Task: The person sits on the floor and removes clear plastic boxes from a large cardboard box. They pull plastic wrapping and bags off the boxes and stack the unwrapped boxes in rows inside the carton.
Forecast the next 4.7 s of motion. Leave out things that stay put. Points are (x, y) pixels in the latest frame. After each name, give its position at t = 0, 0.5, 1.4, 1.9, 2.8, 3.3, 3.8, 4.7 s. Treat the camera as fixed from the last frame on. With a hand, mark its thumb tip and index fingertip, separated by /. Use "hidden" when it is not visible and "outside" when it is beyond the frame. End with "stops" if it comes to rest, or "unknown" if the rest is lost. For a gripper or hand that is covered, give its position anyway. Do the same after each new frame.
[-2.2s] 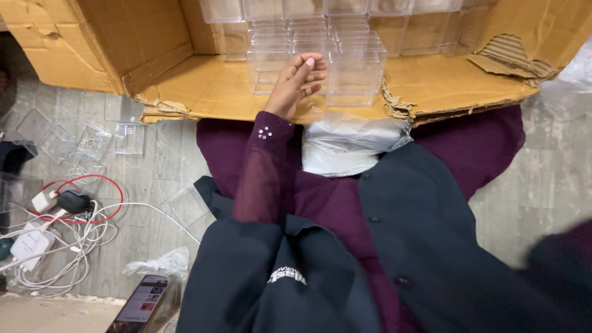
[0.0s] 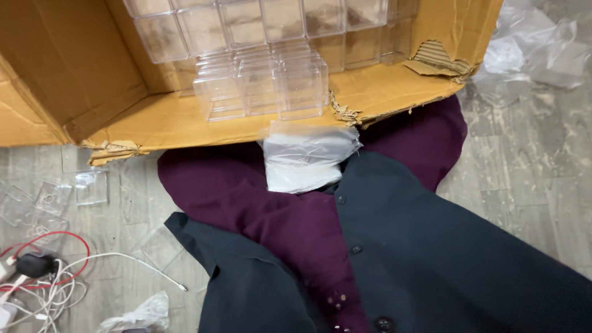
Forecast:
clear plastic box: (302, 91) (302, 91) (302, 91) (302, 91) (302, 91) (302, 91) (302, 91) (346, 99)
clear plastic bag: hidden hidden (315, 147) (317, 141) (316, 135) (317, 129) (318, 125) (344, 121)
left hand: (25, 244)/outside (275, 105)/(260, 60) (315, 125)/(317, 116) (300, 107)/(309, 99) (314, 106)/(315, 104) (310, 109)/(308, 86) (306, 101)/(310, 104) (312, 91)/(318, 88)
right hand: (487, 60)/(502, 39) (316, 125)/(318, 104) (322, 121)/(318, 106) (330, 120)/(328, 120) (325, 105)/(321, 98) (323, 94)/(325, 89) (325, 89)/(320, 84) (381, 90)/(378, 83)

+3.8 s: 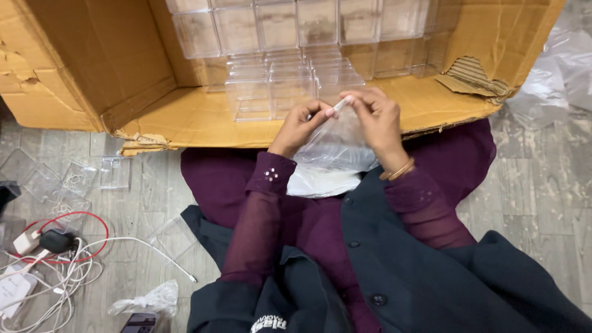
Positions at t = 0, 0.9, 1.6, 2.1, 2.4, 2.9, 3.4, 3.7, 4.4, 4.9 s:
clear plastic box: (344, 89) (371, 119) (416, 177) (545, 151) (535, 125) hidden hidden hidden hidden hidden
clear plastic box: hidden hidden hidden hidden hidden hidden (338, 89) (338, 89) (373, 113) (394, 145)
clear plastic bag: (339, 134) (365, 133) (395, 164) (547, 155) (529, 130) hidden hidden hidden hidden hidden
clear plastic bag: hidden hidden hidden (372, 168) (374, 170) (383, 156) (377, 156) (382, 150) (397, 127) (391, 149)
left hand: (329, 109)/(333, 112) (336, 100)/(343, 98) (372, 114)/(367, 115) (370, 111)/(375, 116) (371, 115)/(376, 119) (380, 108)/(387, 91) (359, 104)/(368, 93) (327, 104)/(335, 112) (334, 101)/(342, 96) (370, 95)/(365, 96)
right hand: (349, 101)/(345, 95) (405, 107)/(403, 99) (431, 134)/(405, 128) (588, 156)/(573, 154) (561, 137)/(545, 147) outside (382, 117)/(377, 117) (389, 108)/(383, 126) (410, 104)/(411, 90) (446, 107)/(411, 115)

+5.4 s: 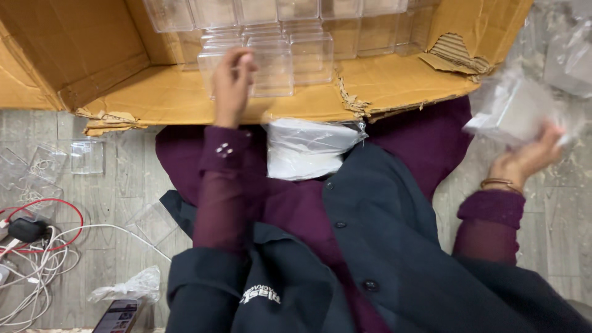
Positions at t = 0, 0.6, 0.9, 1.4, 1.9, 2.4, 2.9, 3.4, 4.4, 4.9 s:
clear plastic box: (272, 71) (272, 71) (272, 71) (272, 71) (272, 71) (272, 71) (272, 75) (326, 49) (503, 144) hidden
clear plastic bag: hidden hidden hidden (295, 142) (301, 117) (308, 109) (290, 99) (331, 77) (506, 145) hidden
clear plastic bag: hidden hidden hidden hidden hidden hidden hidden hidden (349, 129) (355, 101)
left hand: (250, 55)/(253, 52) (203, 61)/(196, 53) (205, 61)/(196, 52) (208, 64)/(198, 54) (293, 79)/(292, 53) (277, 66)/(283, 77) (246, 66)/(246, 56) (295, 30)/(305, 23) (340, 67)/(342, 43) (337, 65)/(342, 50)
right hand: (568, 117)/(557, 105) (469, 64)/(470, 56) (319, 130)/(323, 114) (311, 138)/(315, 124) (320, 86)/(310, 76) (316, 66)/(317, 75) (303, 61)/(291, 45) (352, 24)/(349, 13) (568, 122)/(565, 123) (375, 68)/(395, 20)

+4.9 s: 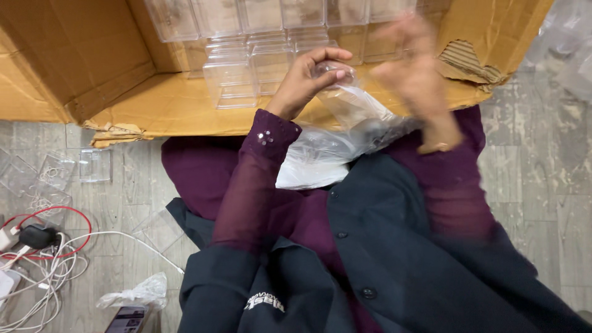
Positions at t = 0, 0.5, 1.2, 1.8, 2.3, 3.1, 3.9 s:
clear plastic box: (313, 62) (313, 62) (319, 73) (262, 79) (281, 81) hidden hidden
clear plastic box: (230, 86) (230, 86) (230, 86) hidden hidden (237, 84) (258, 81)
clear plastic bag: (361, 109) (338, 115) (339, 83) (300, 64) (322, 62) hidden hidden
left hand: (342, 73)/(347, 57) (313, 63)/(326, 70) (295, 60)/(299, 47) (223, 69)/(231, 66) (238, 68)/(242, 73) (236, 79)/(212, 52) (256, 87)/(229, 51)
right hand: (381, 75)/(401, 26) (359, 57)/(351, 57) (339, 79)/(335, 51) (290, 66)/(286, 65) (311, 73)/(308, 59) unknown

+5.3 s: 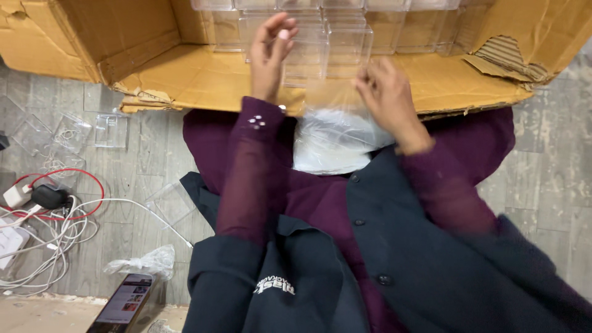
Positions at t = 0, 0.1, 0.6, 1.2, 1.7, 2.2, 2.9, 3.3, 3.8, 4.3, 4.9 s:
clear plastic box: (304, 63) (304, 63) (304, 63) (304, 63) (311, 66) (357, 62) (397, 118) (548, 127) outside hidden hidden
clear plastic bag: (338, 111) (338, 99) (336, 101) (336, 93) (322, 87) (362, 82) (401, 104) (543, 131) outside hidden hidden
left hand: (288, 33)/(285, 14) (306, 39)/(306, 20) (337, 66)/(335, 41) (303, 52)/(306, 62) (288, 42)/(286, 33) (328, 43)/(329, 47) (379, 36)/(381, 30) (322, 54)/(327, 53) (315, 42)/(319, 38) (307, 43)/(316, 42) (344, 71)/(348, 58)
right hand: (353, 84)/(362, 82) (349, 59)/(358, 58) (342, 57)/(349, 61) (361, 51)/(363, 71) (343, 55)/(337, 39) (383, 42)/(374, 37) (439, 67)/(432, 55) outside/(570, 139) outside (366, 115)/(365, 103) (363, 62)/(363, 61)

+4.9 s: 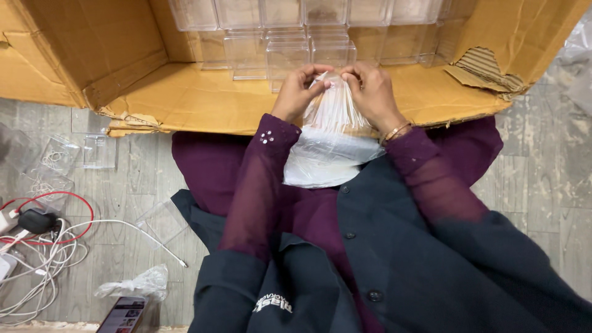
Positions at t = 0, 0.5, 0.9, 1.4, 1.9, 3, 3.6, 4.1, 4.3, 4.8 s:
clear plastic box: (333, 63) (333, 63) (334, 62) (350, 77) (347, 120) hidden hidden hidden hidden hidden
clear plastic bag: (335, 109) (334, 110) (345, 90) (363, 93) (344, 110) hidden hidden hidden hidden hidden
left hand: (329, 83)/(332, 70) (308, 62)/(312, 72) (307, 52)/(308, 40) (316, 62)/(320, 68) (324, 48)/(323, 55) (189, 76)/(200, 71) (205, 77)/(218, 74) (259, 77)/(263, 76) (258, 78)/(261, 78) (252, 72)/(255, 72)
right hand: (346, 74)/(347, 73) (363, 69)/(360, 78) (360, 43)/(352, 37) (369, 62)/(360, 57) (357, 80)/(343, 81) (576, 74)/(569, 66) (448, 73)/(438, 76) (377, 94)/(370, 89) (361, 99)/(353, 93) (336, 122)/(331, 112)

